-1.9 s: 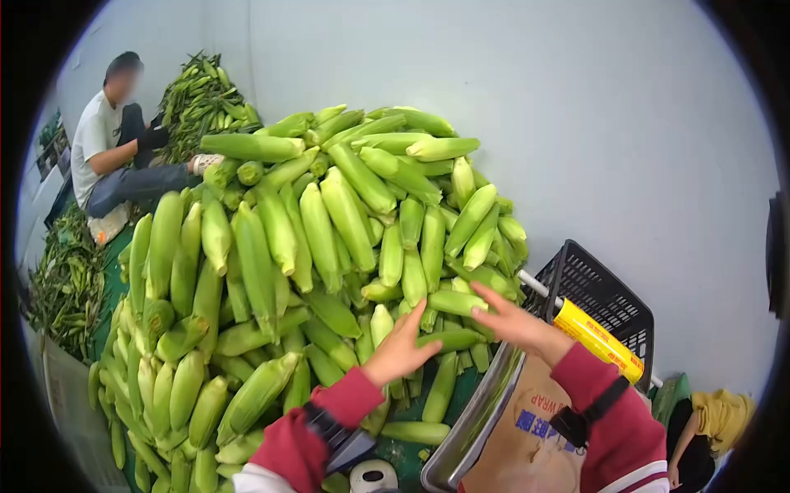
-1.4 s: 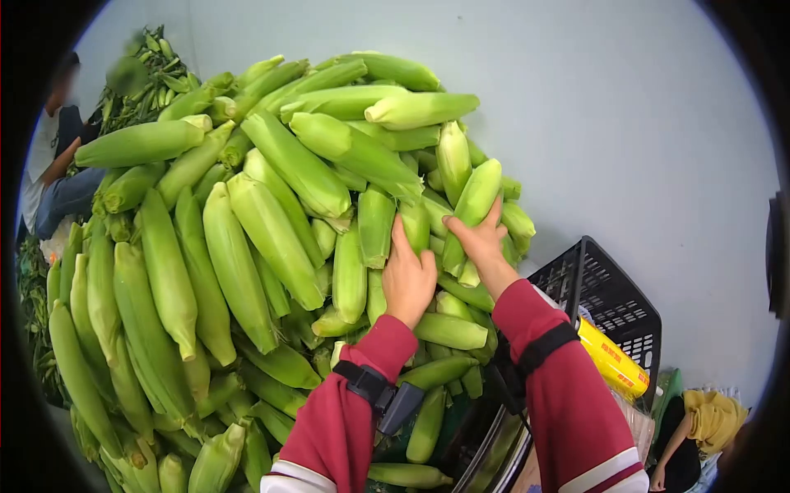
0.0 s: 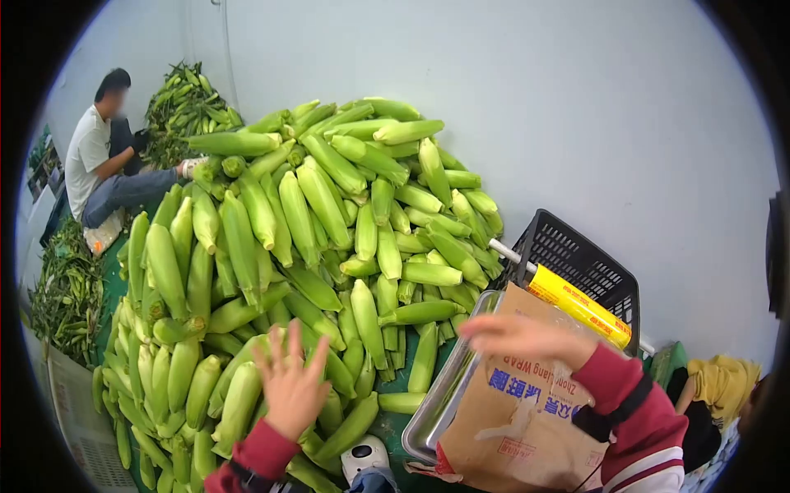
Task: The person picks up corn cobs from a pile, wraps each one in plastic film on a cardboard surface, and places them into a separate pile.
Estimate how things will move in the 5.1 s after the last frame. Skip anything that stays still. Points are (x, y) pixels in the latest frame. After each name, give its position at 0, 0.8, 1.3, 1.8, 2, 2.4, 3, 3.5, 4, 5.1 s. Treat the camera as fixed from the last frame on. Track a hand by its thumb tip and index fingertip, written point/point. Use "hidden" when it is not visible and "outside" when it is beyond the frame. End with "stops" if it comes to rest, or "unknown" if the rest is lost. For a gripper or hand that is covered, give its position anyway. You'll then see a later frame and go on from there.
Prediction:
pair of green corn cobs: (422, 313) (459, 298) (444, 339) (298, 331) (259, 357) (279, 348) hidden hidden hidden hidden
pair of green corn cobs: (454, 255) (442, 247) (434, 278) (415, 318) (345, 407) (341, 399) (351, 396) hidden hidden hidden
green corn cob: (423, 359) (423, 359) (423, 359) (423, 359) (423, 359) (423, 359) (423, 359) (425, 359) (413, 363) (358, 304)
left hand: (325, 388)/(323, 340) (439, 302)/(431, 296) (421, 346)/(419, 328) (311, 377)/(289, 342) (267, 408)/(239, 367) (291, 413)/(288, 374) (385, 339)/(409, 324) (428, 351)/(430, 352) (412, 365)/(414, 360) (447, 330)/(453, 325)
right hand: (474, 349)/(459, 328) (428, 241)/(432, 236) (423, 285)/(430, 268) (412, 338)/(410, 291) (331, 402)/(336, 389) (335, 393)/(344, 394) (533, 416)/(523, 389) stops

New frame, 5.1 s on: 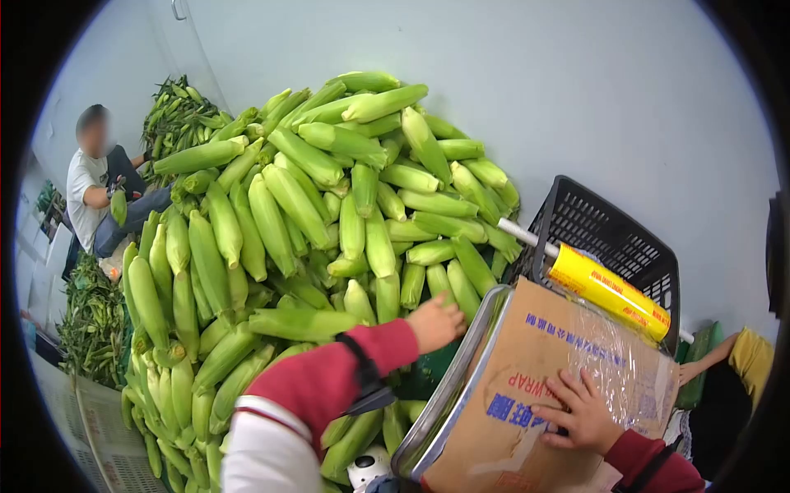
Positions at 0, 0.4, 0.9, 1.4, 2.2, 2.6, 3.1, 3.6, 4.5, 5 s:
pair of green corn cobs: (452, 287) (450, 287) (447, 295) (346, 273) (261, 388) (261, 381) (239, 409) hidden hidden hidden
left hand: (449, 335)/(458, 328) (466, 328)/(469, 321) (445, 336)/(470, 324) (325, 269)/(300, 241) (302, 406)/(300, 386) (283, 376)/(280, 346) (285, 457)/(269, 429) (380, 375)/(380, 321) (464, 259)/(467, 244) (429, 292)/(445, 257)

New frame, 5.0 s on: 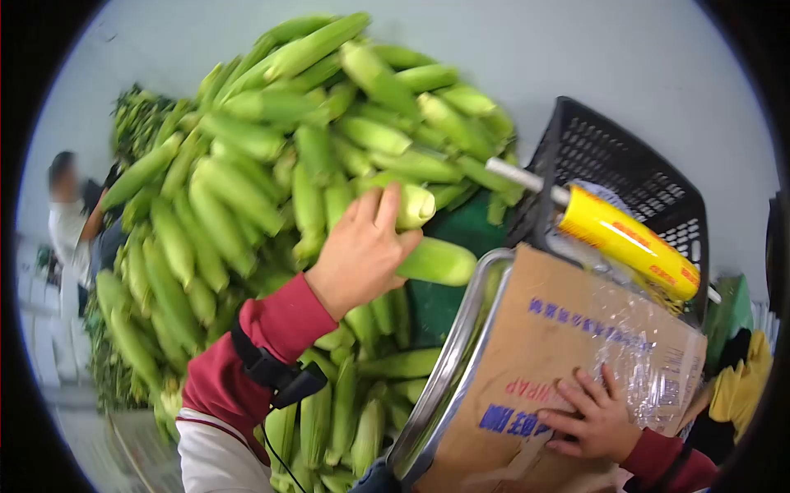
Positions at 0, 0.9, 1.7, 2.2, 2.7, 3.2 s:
pair of green corn cobs: (413, 234) (264, 425) hidden hidden hidden hidden
bunch of three green corn cobs: hidden (439, 147) (439, 147) (437, 146) (441, 158) (423, 179)
left hand: (397, 280)/(411, 232) (271, 446)/(228, 419) (418, 172)/(413, 183) (411, 154)/(428, 161) (400, 165)/(437, 160) (372, 176)/(427, 169)
right hand: (550, 446)/(541, 418) (548, 459)/(548, 428) (549, 84)/(542, 44) (433, 108)/(463, 94) (441, 133)/(453, 146) (419, 149)/(432, 150)

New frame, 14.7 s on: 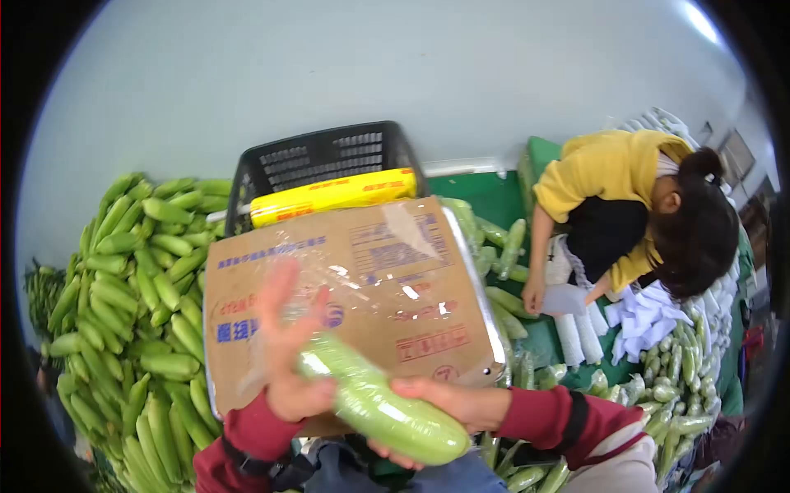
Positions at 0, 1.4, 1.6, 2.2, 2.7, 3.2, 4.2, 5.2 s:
green corn cob: (383, 401) (551, 369) (541, 382) hidden hidden hidden hidden hidden
green corn cob: hidden hidden hidden (169, 425) (169, 425) (214, 399) (304, 342) (290, 316)
clear plastic film sheet: (383, 401) (551, 369) (542, 381) hidden hidden hidden hidden hidden
clear plastic film sheet: (352, 253) (352, 253) (352, 253) (338, 269) (324, 348) (347, 344) (341, 303) (312, 292)
left hand: (355, 372)/(341, 307) (281, 410)/(276, 378) (269, 411)/(259, 380) (267, 316)/(259, 299) (227, 435)/(220, 425) (140, 438)/(125, 424) (281, 398)/(272, 370) (294, 301)/(284, 260)
right hand: (389, 375)/(364, 421) (535, 396)/(564, 367) (529, 399)/(553, 372) (429, 289)/(423, 284) (460, 373)/(458, 361) (459, 396)/(449, 386) (337, 343)/(348, 327) (320, 341)/(319, 303)

